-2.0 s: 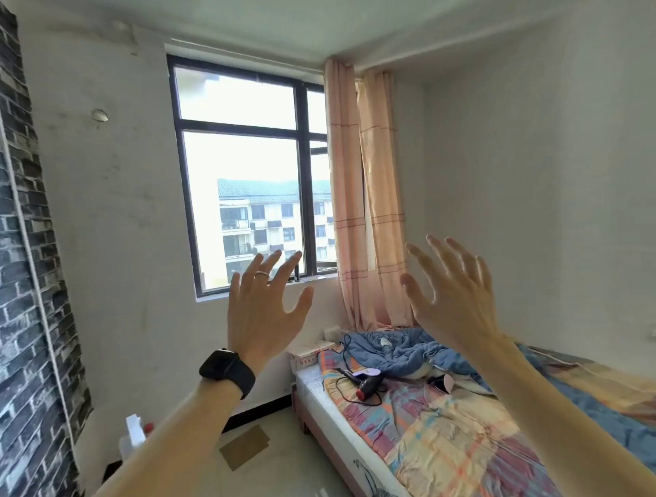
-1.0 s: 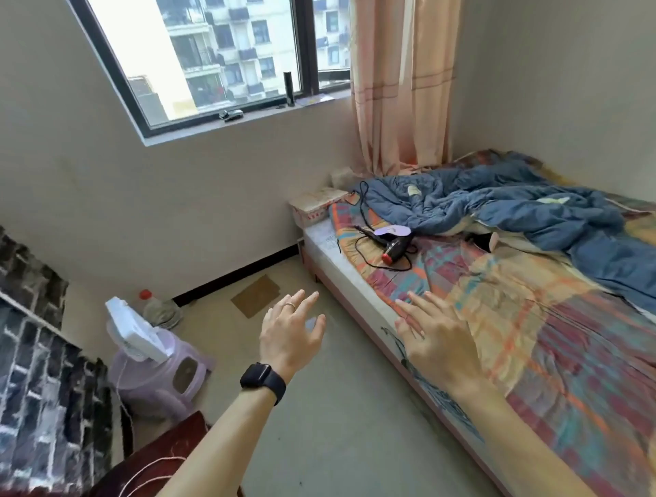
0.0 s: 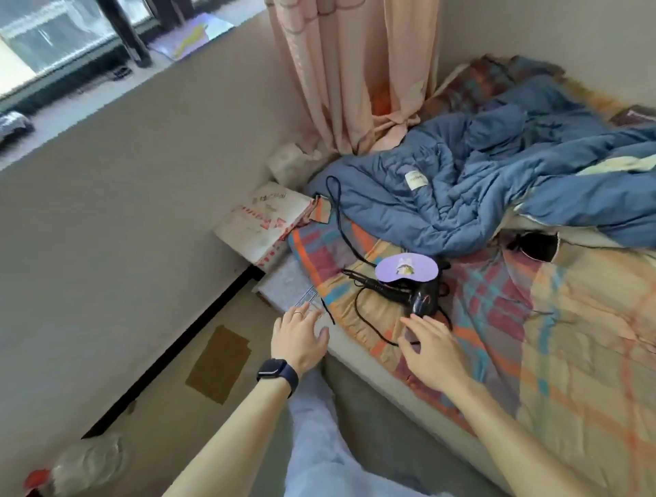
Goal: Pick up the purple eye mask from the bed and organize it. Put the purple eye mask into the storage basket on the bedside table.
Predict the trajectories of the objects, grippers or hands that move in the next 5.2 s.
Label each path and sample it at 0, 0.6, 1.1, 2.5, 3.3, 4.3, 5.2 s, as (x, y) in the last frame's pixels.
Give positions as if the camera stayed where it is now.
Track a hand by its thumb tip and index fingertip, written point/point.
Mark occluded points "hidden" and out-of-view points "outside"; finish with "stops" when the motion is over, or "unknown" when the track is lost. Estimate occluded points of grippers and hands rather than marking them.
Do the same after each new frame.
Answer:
purple eye mask: (406, 268) (406, 268) (382, 255) (379, 172) (446, 190) hidden hidden
left hand: (326, 326)/(322, 307) (332, 261)/(336, 248) (347, 235)/(357, 220) (369, 175)/(375, 161) (433, 181)/(453, 161) unknown
right hand: (402, 337)/(403, 319) (400, 280)/(399, 254) (400, 258)/(387, 244) (452, 225)/(455, 235) (432, 221)/(435, 219) unknown

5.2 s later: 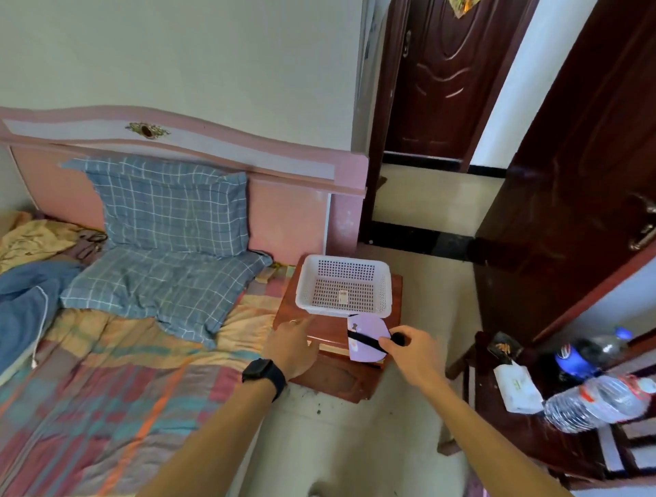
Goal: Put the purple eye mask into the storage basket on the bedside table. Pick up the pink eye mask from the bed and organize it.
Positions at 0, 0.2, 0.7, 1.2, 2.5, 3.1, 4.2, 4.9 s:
purple eye mask: (367, 337) (362, 317) (337, 278) (322, 281) hidden hidden hidden (326, 283)
left hand: (317, 338)/(317, 311) (313, 326)/(310, 302) (312, 297)/(298, 282) (313, 292)/(299, 276) unknown
right hand: (381, 338)/(384, 341) (373, 319)/(376, 322) (344, 279)/(346, 284) (331, 279)/(339, 282) outside outside outside outside

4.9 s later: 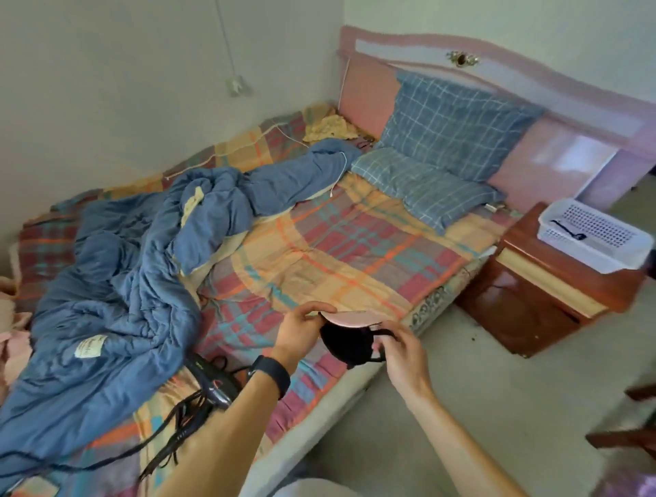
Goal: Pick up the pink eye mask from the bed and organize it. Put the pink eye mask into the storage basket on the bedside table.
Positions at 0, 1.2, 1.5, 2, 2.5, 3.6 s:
pink eye mask with black lining: (351, 336) (501, 459) (587, 440) (620, 374) outside (644, 221)
left hand: (320, 324)/(336, 317) (486, 423)/(511, 393) (557, 428)/(572, 394) (604, 370)/(614, 356) outside (621, 225)/(604, 226)
right hand: (377, 339)/(370, 335) (514, 458)/(510, 464) (600, 479)/(597, 489) (632, 391)/(641, 412) outside outside

